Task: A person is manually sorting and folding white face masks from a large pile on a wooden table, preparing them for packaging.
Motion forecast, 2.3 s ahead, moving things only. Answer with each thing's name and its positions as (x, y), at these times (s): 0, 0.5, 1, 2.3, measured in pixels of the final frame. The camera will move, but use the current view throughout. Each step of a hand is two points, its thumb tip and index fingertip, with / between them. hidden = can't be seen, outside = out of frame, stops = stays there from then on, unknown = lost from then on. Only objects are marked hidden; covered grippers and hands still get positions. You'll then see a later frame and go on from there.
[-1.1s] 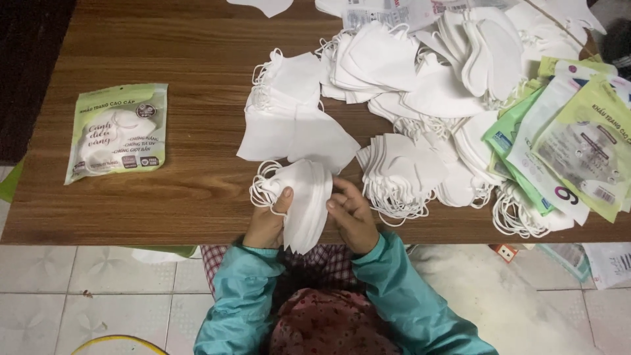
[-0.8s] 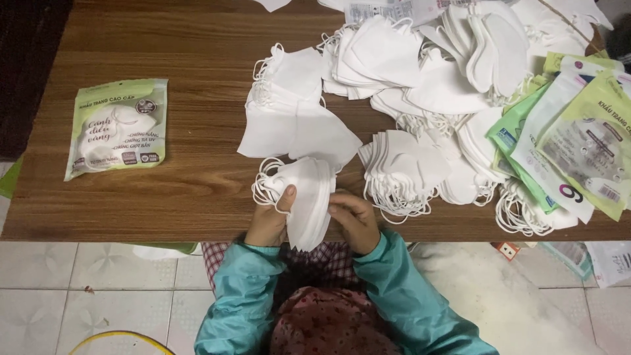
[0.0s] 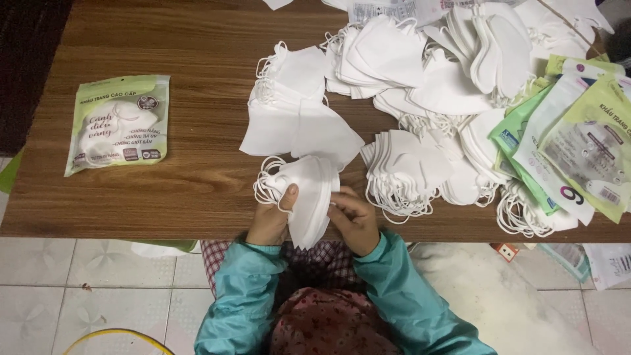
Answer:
right hand: (327, 209)/(321, 197) (328, 213)/(325, 192) (335, 208)/(325, 192) (339, 197)/(351, 166)

